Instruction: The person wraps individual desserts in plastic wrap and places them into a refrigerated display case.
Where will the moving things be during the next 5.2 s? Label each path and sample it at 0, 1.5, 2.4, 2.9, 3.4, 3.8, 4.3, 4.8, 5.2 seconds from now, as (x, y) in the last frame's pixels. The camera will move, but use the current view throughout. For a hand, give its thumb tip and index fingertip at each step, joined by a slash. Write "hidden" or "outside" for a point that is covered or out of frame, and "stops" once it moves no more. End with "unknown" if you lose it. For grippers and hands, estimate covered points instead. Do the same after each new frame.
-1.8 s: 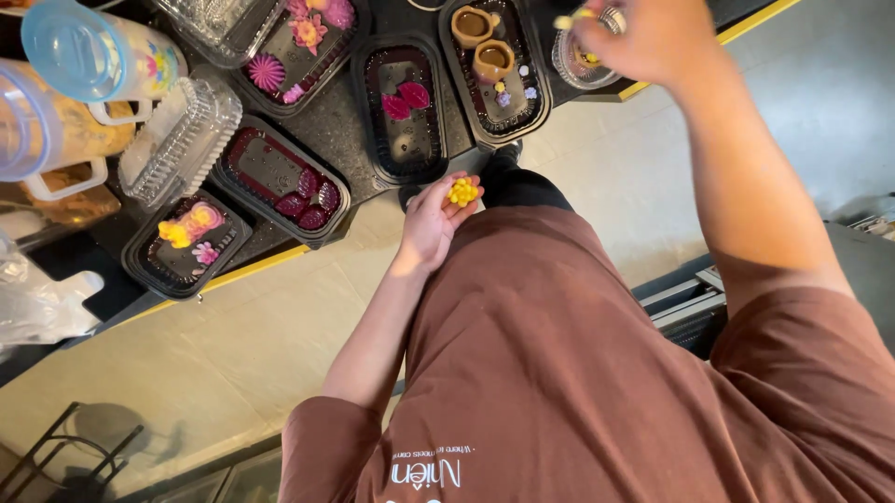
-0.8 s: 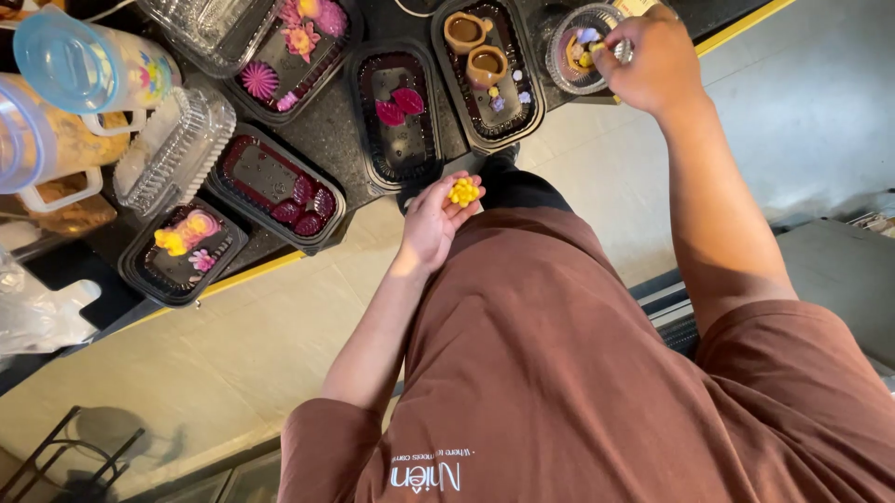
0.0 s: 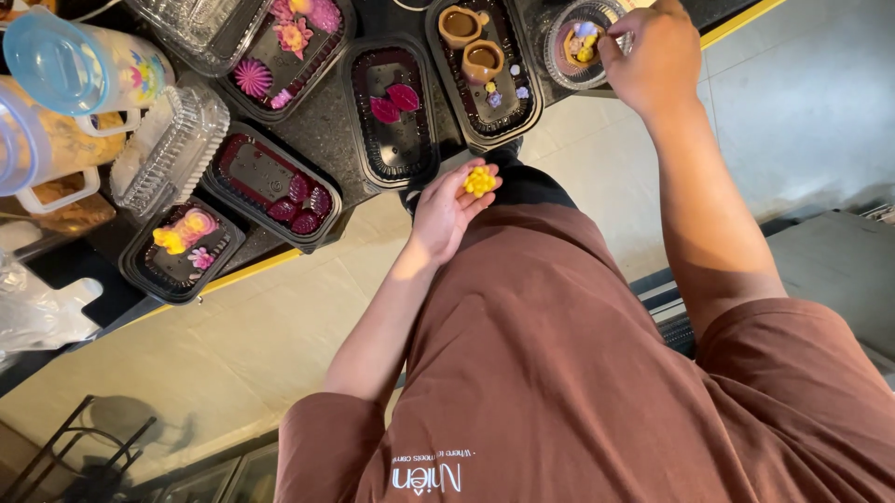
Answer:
yellow flower-shaped jelly: (480, 180) (538, 78) (539, 76) (538, 79) (540, 78) (543, 79) (542, 80) (546, 69) (543, 64)
round clear plastic dessert cup: (583, 43) (583, 43) (526, 68) (530, 71) (533, 73) (536, 71) (526, 77) (531, 68) (529, 60)
left hand: (459, 169)/(481, 162) (539, 102)/(516, 59) (535, 108)/(517, 60) (529, 103)/(511, 62) (528, 108)/(517, 75) (539, 105)/(524, 79) (540, 100)/(525, 72) (545, 90)/(527, 62) (546, 84)/(524, 56)
right hand: (613, 44)/(618, 37) (549, 78)/(555, 66) (562, 79)/(565, 62) (562, 91)/(565, 64) (568, 77)/(571, 57) (561, 87)/(564, 61) (559, 56)/(554, 38) (556, 31)/(556, 18) (584, 43)/(586, 28)

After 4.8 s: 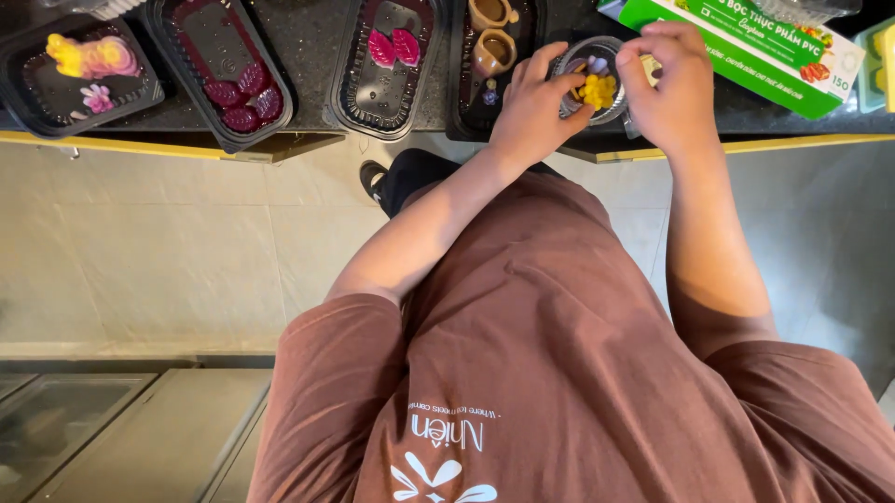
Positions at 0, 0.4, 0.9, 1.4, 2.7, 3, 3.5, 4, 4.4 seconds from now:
yellow flower-shaped jelly: (598, 91) (597, 84) (576, 72) stops
round clear plastic dessert cup: (593, 80) (592, 73) (573, 62) stops
left hand: (586, 110)/(582, 77) (590, 105)/(582, 70) (555, 118)/(548, 68) (340, 93)/(333, 69) (377, 127)/(382, 111) stops
right hand: (623, 60)/(628, 49) (641, 84)/(647, 72) (581, 159)/(586, 157) (484, 127)/(493, 115) (523, 105)/(525, 98) (523, 107)/(523, 102) (532, 110)/(532, 103) (532, 116)/(539, 104) (533, 119)/(539, 109)

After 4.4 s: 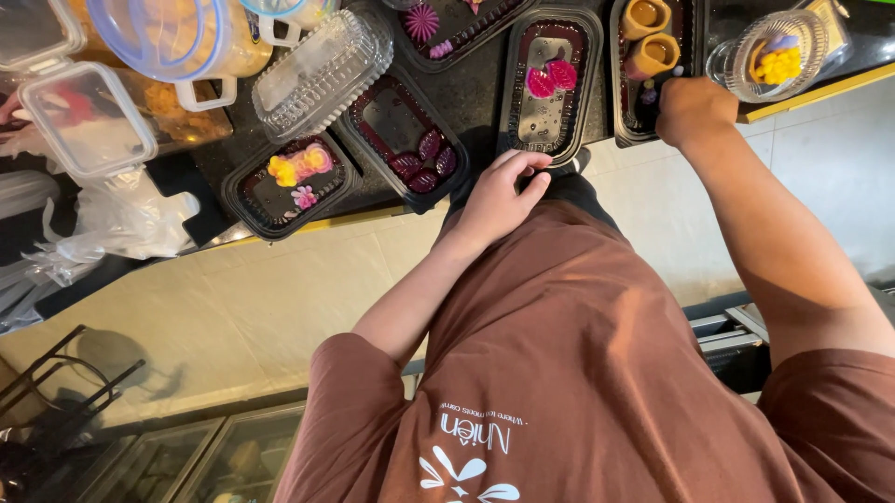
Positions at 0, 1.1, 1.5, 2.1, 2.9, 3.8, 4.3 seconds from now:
yellow flower-shaped jelly: (778, 64) (778, 64) (778, 64) (778, 64) (778, 64) (866, 139) (864, 142)
tiny purple flower jelly: hidden hidden (643, 142) (730, 170) (794, 127) hidden hidden
left hand: (546, 177)/(548, 159) (555, 173)/(557, 157) (630, 153)/(636, 132) (706, 176)/(703, 153) (781, 141)/(780, 119) (788, 130)/(791, 116) (771, 131)/(777, 119)
right hand: (672, 122)/(674, 110) (660, 128)/(668, 111) (652, 149)/(658, 144) (766, 176)/(760, 154) (826, 135)/(848, 112) (838, 136)/(851, 117) (840, 132)/(856, 117)

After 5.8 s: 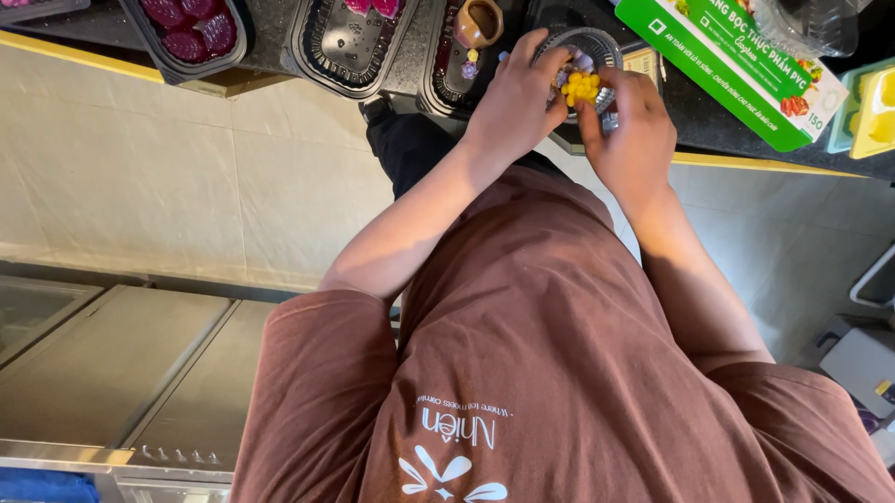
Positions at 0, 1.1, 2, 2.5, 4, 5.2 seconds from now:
yellow flower-shaped jelly: (580, 88) (584, 93) (583, 99) (584, 94) (551, 53) (551, 53)
round clear plastic dessert cup: (579, 74) (581, 77) (578, 84) (582, 78) (563, 49) (563, 49)
small clear box with yellow label: (639, 73) (639, 73) (639, 73) (639, 73) (618, 99) (869, 173)
left hand: (559, 101)/(564, 48) (576, 109)/(564, 66) (575, 120)/(564, 62) (547, 105)/(532, 62) (511, 34)/(510, 8) (663, 104)/(655, 58)
right hand: (582, 103)/(603, 76) (596, 113)/(609, 98) (616, 70)/(614, 54) (630, 58)/(629, 53) (589, 131)/(646, 110) (772, 193)/(815, 188)

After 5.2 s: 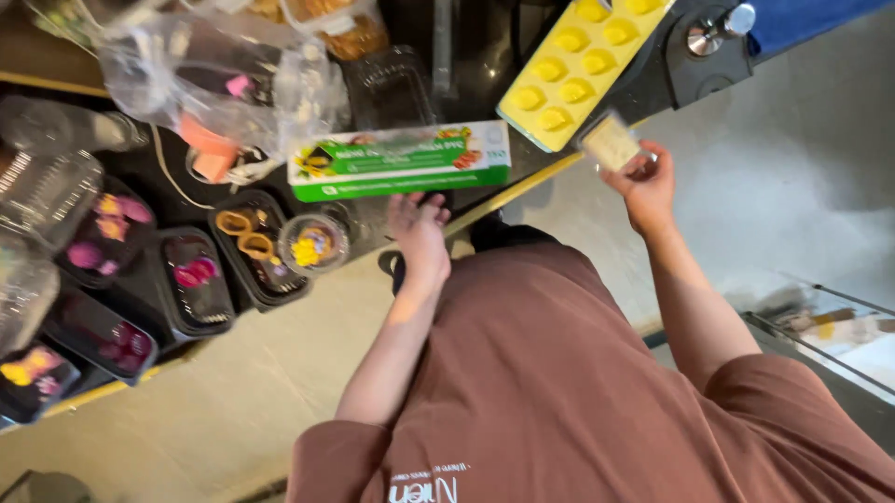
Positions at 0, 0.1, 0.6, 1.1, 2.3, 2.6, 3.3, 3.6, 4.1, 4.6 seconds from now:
yellow flower-shaped jelly: (305, 251) (305, 251) (305, 251) (305, 251) (362, 234) (381, 228) (367, 227) stops
round clear plastic dessert cup: (313, 243) (313, 243) (313, 243) (313, 243) (370, 228) (390, 224) (377, 222) stops
small clear box with yellow label: (614, 145) (647, 121) (652, 79) (638, 106) stops
green plastic wrap box: (400, 161) (405, 155) (416, 134) (432, 130) (472, 117) (450, 134) (420, 137) stops
left hand: (434, 209)/(407, 186) (431, 203)/(405, 179) (370, 142)/(354, 117) (354, 159)/(342, 131) (395, 255)/(335, 199) (409, 256)/(365, 194) (340, 172)/(322, 184) (348, 168)/(337, 174) (325, 159)/(329, 164) (323, 164)/(322, 172)
right hand: (604, 177)/(637, 146) (629, 152)/(668, 128) (640, 103)/(679, 77) (689, 74)/(716, 71) (507, 124)/(551, 87) (484, 134)/(518, 95) (462, 135)/(491, 127) (466, 133)/(481, 117) (475, 122)/(479, 125) (468, 116)/(479, 130)

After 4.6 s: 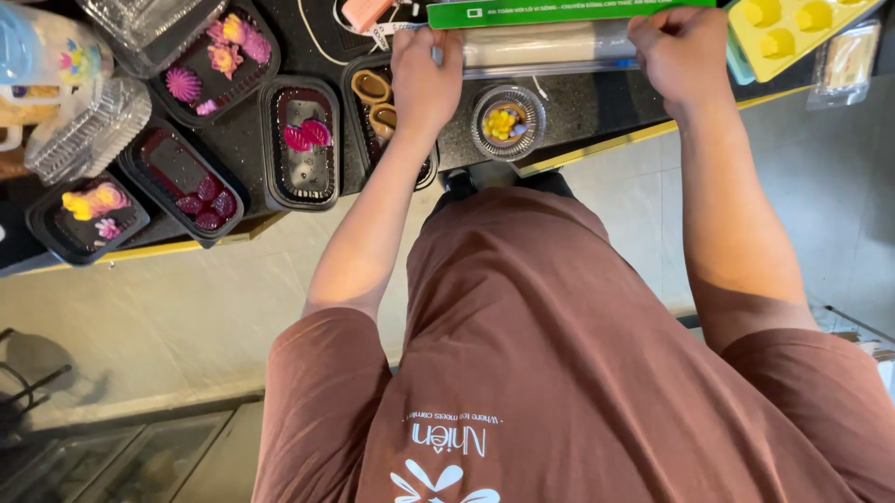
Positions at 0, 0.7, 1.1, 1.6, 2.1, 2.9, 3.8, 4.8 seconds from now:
green plastic wrap box: (566, 36) (551, 35) (537, 35) (531, 37) (538, 29) (529, 26) (557, 37) (557, 37)
sheet of clear plastic wrap: hidden (529, 48) (542, 29) (537, 21) (516, 21) (531, 10) (533, 66) (519, 125)
left hand: (453, 33)/(444, 45) (454, 35)/(447, 50) (443, 32)/(434, 53) (425, 8)/(420, 26) outside/(419, 25) outside/(412, 11) (389, 67)/(397, 79) (466, 140)/(470, 129)
right hand: (635, 19)/(642, 40) (624, 18)/(618, 39) outside/(648, 24) outside/(678, 1) (619, 14)/(613, 28) outside (670, 67)/(664, 77) (582, 139)/(570, 110)

